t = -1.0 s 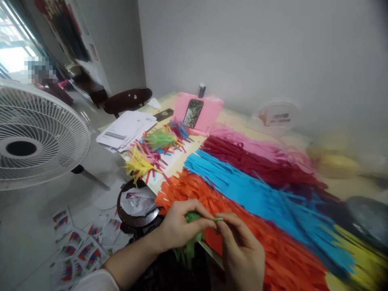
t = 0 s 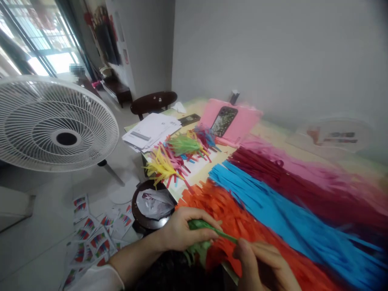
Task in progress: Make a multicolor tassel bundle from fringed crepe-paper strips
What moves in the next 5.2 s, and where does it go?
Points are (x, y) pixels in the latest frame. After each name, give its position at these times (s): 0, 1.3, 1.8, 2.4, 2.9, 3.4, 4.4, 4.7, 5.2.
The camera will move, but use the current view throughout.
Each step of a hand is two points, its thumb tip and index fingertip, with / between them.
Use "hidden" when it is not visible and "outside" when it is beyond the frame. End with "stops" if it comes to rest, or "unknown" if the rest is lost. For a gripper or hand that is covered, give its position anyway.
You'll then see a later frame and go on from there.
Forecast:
green crepe-paper tassel: (199, 238) (167, 170) (161, 166) stops
left hand: (222, 238)/(221, 233) (173, 174)/(173, 170) outside outside unknown

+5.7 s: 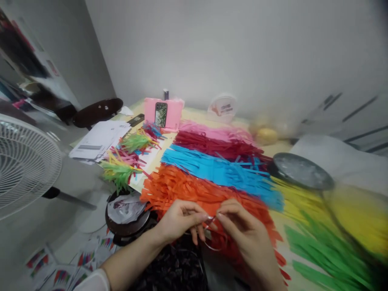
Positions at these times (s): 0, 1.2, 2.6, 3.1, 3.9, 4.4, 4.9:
multicolor paper tassel bunch: (120, 166) (120, 166) (112, 168) (115, 167) (114, 165) (69, 141) (153, 205)
thin pale pink ribbon: (211, 230) (198, 222) (163, 194) (167, 200) (167, 201) (165, 198) hidden
left hand: (212, 215)/(209, 223) (199, 215)/(195, 221) (135, 178)/(139, 166) (136, 166)/(141, 158) (132, 165)/(136, 165) (45, 131)/(52, 128) (175, 165)/(173, 164)
right hand: (218, 215)/(219, 221) (208, 207)/(205, 209) (150, 158)/(150, 159) (141, 161)/(144, 157) (140, 157)/(143, 152) (139, 150)/(142, 146) (217, 160)/(220, 159)

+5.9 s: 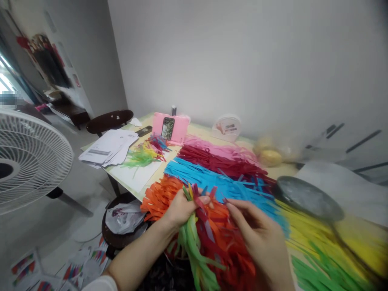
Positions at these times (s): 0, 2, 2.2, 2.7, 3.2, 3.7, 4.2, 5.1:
multicolor paper tassel bunch: (199, 230) (191, 210) (190, 213) (190, 219) (192, 222) (191, 217) (190, 219) (191, 222)
left hand: (213, 199)/(208, 201) (206, 179)/(199, 176) (208, 185)/(200, 182) (212, 193)/(206, 191) (215, 197)/(208, 200) (203, 183)/(200, 186) (206, 186)/(204, 193) (203, 187)/(203, 189)
right hand: (226, 205)/(223, 204) (261, 190)/(262, 188) (218, 192)/(217, 193) (211, 192)/(210, 194) (244, 186)/(247, 191) (212, 191)/(209, 192) (211, 191)/(207, 192) (213, 193)/(209, 196)

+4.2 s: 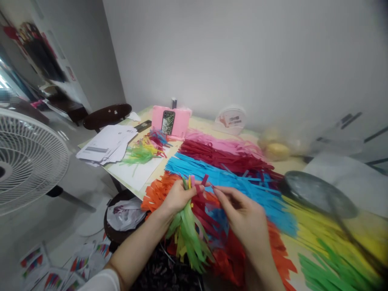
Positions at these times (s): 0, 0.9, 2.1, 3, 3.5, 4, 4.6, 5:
multicolor paper tassel bunch: (193, 222) (194, 225) (196, 213) (192, 220) (193, 221) (189, 214) (192, 218) (189, 220)
left hand: (211, 187)/(208, 193) (207, 188)/(206, 188) (211, 178)/(213, 180) (206, 182)/(206, 178) (216, 198)/(214, 198) (205, 176)/(207, 182) (204, 183)/(201, 181) (203, 184)/(203, 178)

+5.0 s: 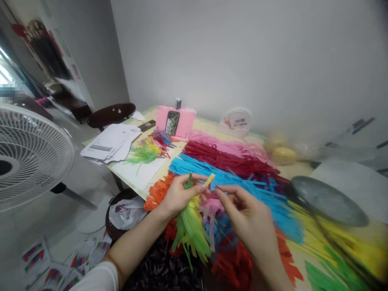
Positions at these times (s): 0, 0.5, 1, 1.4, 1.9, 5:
multicolor paper tassel bunch: (150, 148) (150, 148) (150, 148) (150, 148) (150, 148) (158, 137)
left hand: (211, 186)/(210, 180) (221, 199)/(216, 200) (210, 182)/(211, 186) (211, 186)/(208, 183) (207, 185)/(207, 182) (175, 144)/(176, 139)
right hand: (215, 191)/(214, 194) (213, 190)/(213, 188) (248, 183)/(244, 180) (218, 184)/(217, 184) (212, 189)/(210, 190) unknown

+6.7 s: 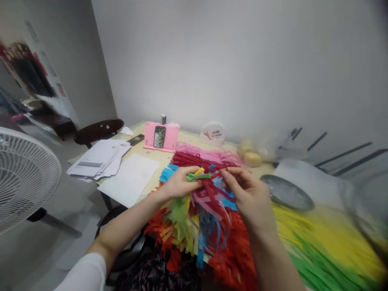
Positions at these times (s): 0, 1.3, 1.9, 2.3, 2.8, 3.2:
multicolor paper tassel bunch: (195, 198) (189, 200) (184, 195) (184, 205) (181, 200) (184, 201)
left hand: (205, 184)/(207, 182) (206, 179)/(199, 176) (187, 173)/(191, 166) (198, 183)/(194, 178) (190, 172)/(191, 171) (188, 174)/(193, 172)
right hand: (221, 172)/(220, 174) (209, 180)/(207, 179) (269, 170)/(276, 175) (204, 171)/(202, 171) (204, 180)/(202, 181) (203, 182)/(199, 182)

